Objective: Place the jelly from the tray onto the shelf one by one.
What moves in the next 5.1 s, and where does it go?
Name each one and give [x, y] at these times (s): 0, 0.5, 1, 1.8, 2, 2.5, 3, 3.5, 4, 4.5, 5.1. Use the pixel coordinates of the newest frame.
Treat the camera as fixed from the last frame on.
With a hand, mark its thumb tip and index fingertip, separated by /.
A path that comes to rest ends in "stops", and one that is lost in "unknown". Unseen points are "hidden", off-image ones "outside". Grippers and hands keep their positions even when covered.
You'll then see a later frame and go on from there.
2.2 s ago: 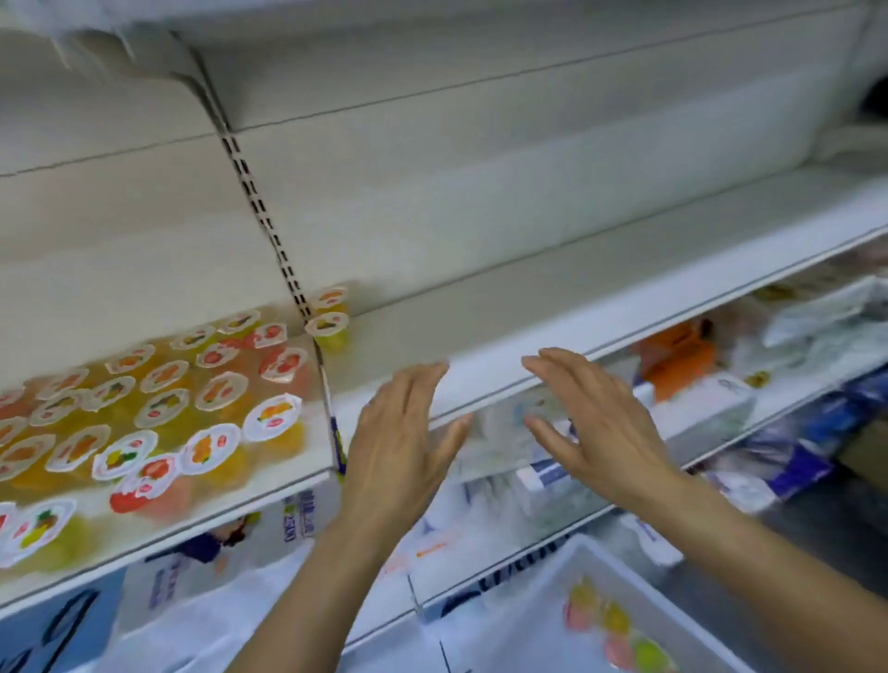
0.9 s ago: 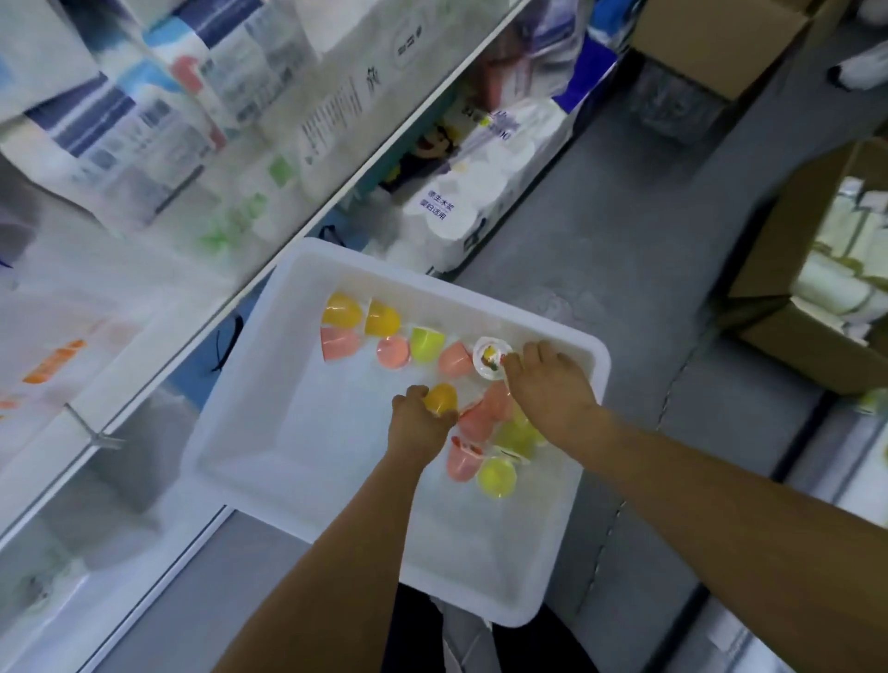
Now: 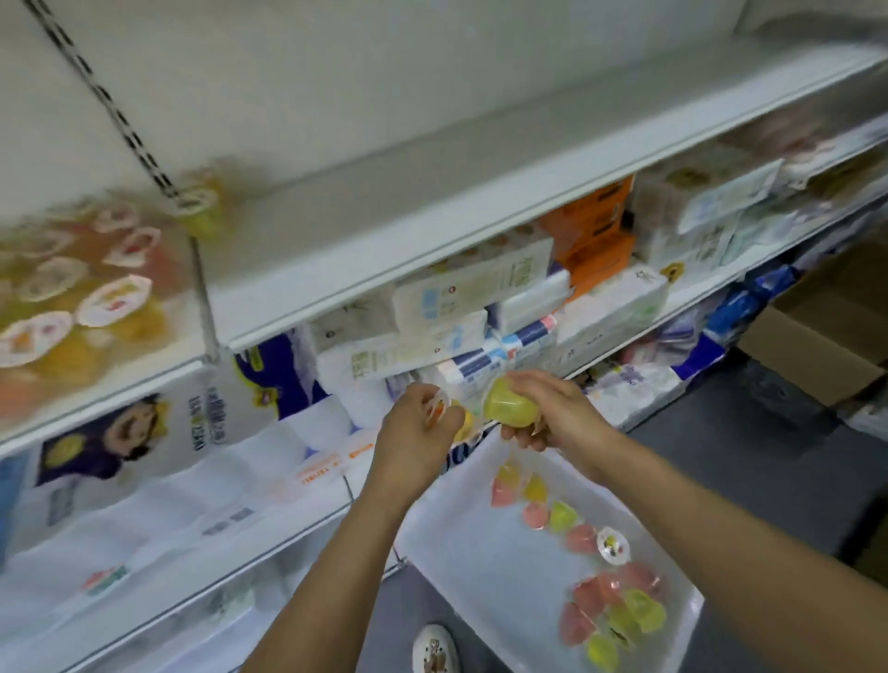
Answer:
orange jelly cup: [444, 412] [153, 276] [2, 245] [213, 249] [218, 250] [211, 259] stops
green jelly cup: [511, 402] [260, 237] [242, 220] stops
pink jelly cup: [576, 624] [576, 624] [576, 624] [576, 624] [576, 624] [576, 624] [576, 624] [576, 624] [583, 619] [546, 562] [470, 429]
pink jelly cup: [590, 598] [590, 598] [590, 598] [590, 598] [590, 598] [590, 598] [590, 598] [590, 598] [591, 596] [586, 547] [517, 416]
left hand: [457, 406]/[444, 394] [191, 258]/[174, 247] [61, 232]/[4, 198] [227, 253]/[191, 208] [229, 255]/[190, 207] [334, 289]/[292, 213] [531, 478]/[510, 416] [576, 600]/[560, 563] [597, 633]/[574, 589] [564, 556]/[548, 525] [476, 423]/[515, 411]
right hand: [507, 381]/[495, 385] [236, 245]/[274, 214] [225, 235]/[252, 196] [305, 222]/[300, 192] [317, 216]/[310, 187] [397, 262]/[394, 223] [609, 478]/[600, 428] [633, 615]/[624, 576] [611, 582]/[611, 570] [591, 534]/[595, 532] [502, 399]/[510, 403]

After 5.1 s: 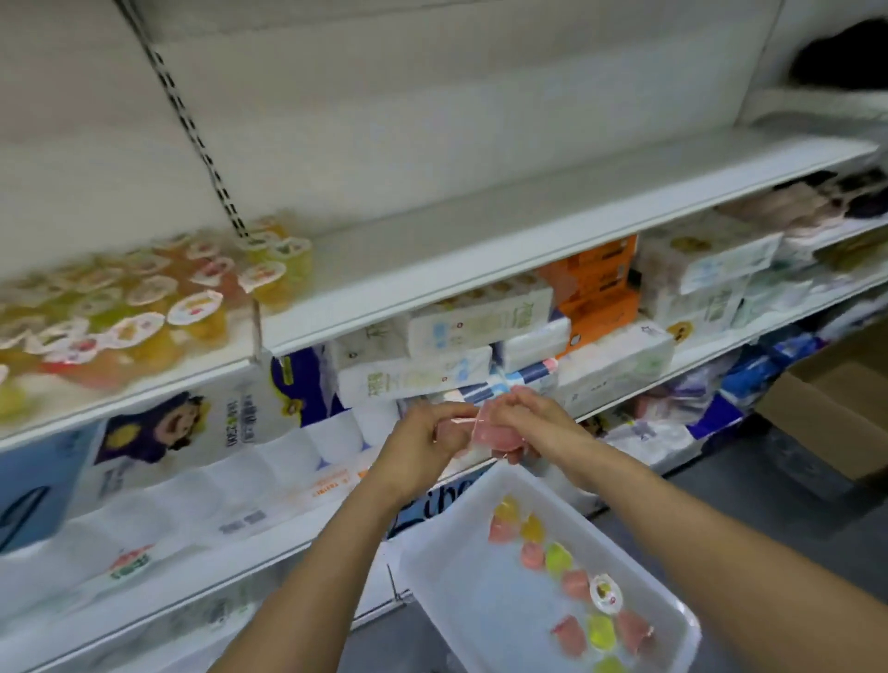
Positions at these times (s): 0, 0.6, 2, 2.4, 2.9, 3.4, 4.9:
pink jelly cup: [455, 433] [242, 312] [331, 222] [308, 216] stops
pink jelly cup: [497, 427] [325, 272] [313, 280] stops
pink jelly cup: [569, 636] [569, 636] [569, 636] [569, 636] [569, 636] [569, 636] [558, 594]
left hand: [461, 430]/[492, 420] [258, 302]/[254, 286] [267, 219]/[274, 216] [276, 223]/[276, 220] [279, 201]/[270, 178] [471, 358]/[453, 308] [570, 602]/[556, 589]
right hand: [483, 409]/[491, 415] [301, 283]/[330, 264] [309, 227]/[321, 220] [291, 215]/[298, 210] [339, 209]/[343, 174] [517, 379]/[526, 329] [588, 590]/[594, 565]

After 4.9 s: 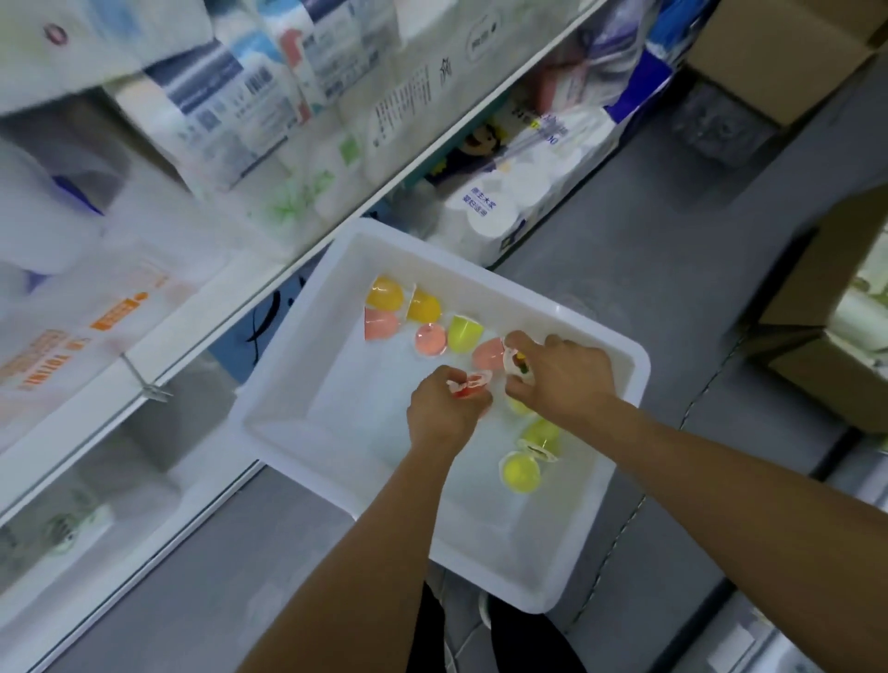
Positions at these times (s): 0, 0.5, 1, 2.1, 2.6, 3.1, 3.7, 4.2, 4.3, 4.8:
pink jelly cup: [469, 386] [235, 281] hidden hidden hidden hidden hidden hidden hidden hidden
green jelly cup: [519, 365] [403, 250] hidden hidden hidden hidden hidden hidden hidden hidden
left hand: [486, 391]/[467, 378] [308, 276]/[276, 246] unknown
right hand: [508, 369]/[513, 333] [377, 287]/[378, 214] unknown

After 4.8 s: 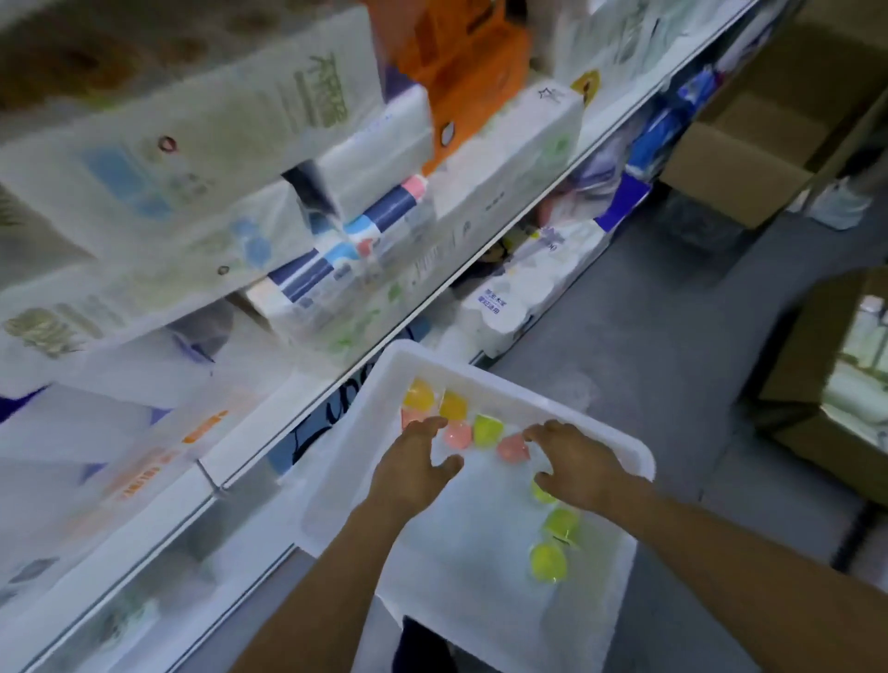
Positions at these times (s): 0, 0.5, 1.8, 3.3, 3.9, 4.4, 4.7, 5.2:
pink jelly cup: [458, 436] [459, 433] hidden outside outside outside stops
pink jelly cup: [512, 448] [507, 451] hidden outside stops
left hand: [461, 459]/[445, 417] [461, 438]/[455, 417] unknown
right hand: [535, 469]/[523, 428] [536, 479]/[526, 453] unknown

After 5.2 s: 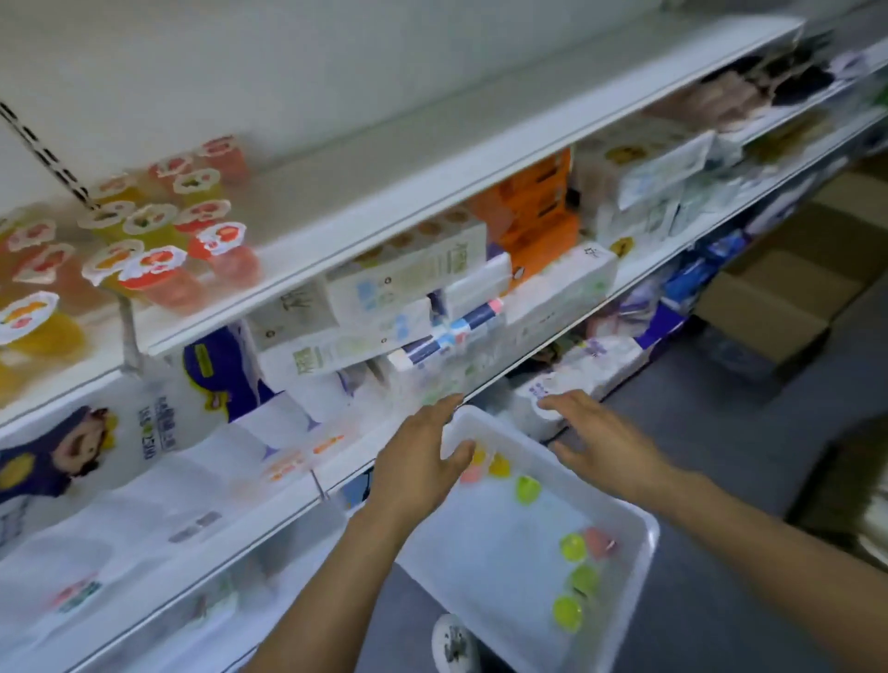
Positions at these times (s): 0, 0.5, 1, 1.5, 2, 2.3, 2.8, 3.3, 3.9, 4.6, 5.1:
pink jelly cup: [472, 473] [472, 473] [473, 476] [460, 468] [389, 347] [277, 238] [77, 179] [84, 165] [268, 190] [253, 195] [253, 195]
green jelly cup: [527, 488] [527, 488] [518, 482] [508, 474] [451, 327] [366, 204] [268, 182] [239, 167] stops
left hand: [472, 440]/[462, 391] [467, 491]/[461, 489] [471, 465]/[463, 475] [466, 459]/[459, 455] [399, 329]/[392, 328] [286, 217]/[281, 211] [82, 157]/[81, 144] [87, 131]/[71, 124] [191, 217]/[204, 206] [206, 195]/[189, 154] [421, 351]/[408, 301]
right hand: [552, 441]/[538, 398] [527, 504]/[533, 483] [517, 494]/[524, 488] [494, 460]/[498, 462] [435, 310]/[445, 317] [342, 199]/[362, 175] [253, 194]/[277, 161] [217, 161]/[213, 95] [276, 211]/[265, 177] [270, 197]/[268, 149] [472, 342]/[469, 312]

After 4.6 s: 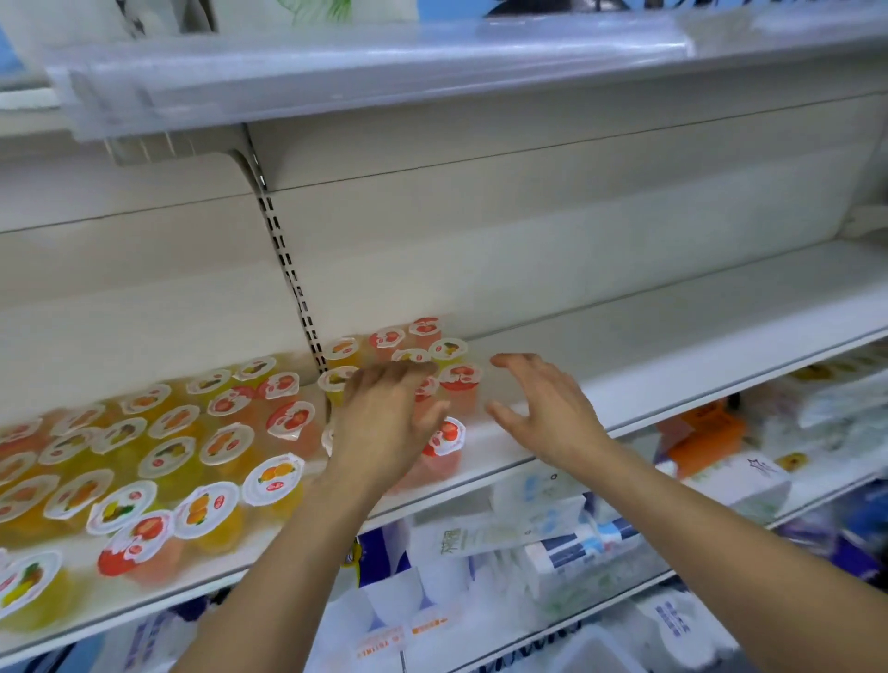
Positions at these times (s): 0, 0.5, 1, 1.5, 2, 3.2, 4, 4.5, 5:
green jelly cup: outside outside outside outside outside [467, 537] [441, 424] [499, 438] [489, 430]
pink jelly cup: outside outside outside hidden hidden [514, 413] [513, 403] stops
left hand: [444, 399]/[436, 360] [635, 620]/[620, 548] outside outside outside [471, 536]/[465, 502] [464, 424]/[400, 385] [457, 451]/[454, 408] [442, 452]/[444, 422]
right hand: [489, 403]/[493, 359] [702, 629]/[685, 575] outside outside outside [502, 428]/[506, 388] [446, 414]/[435, 407] [489, 459]/[493, 428] [484, 452]/[484, 408]

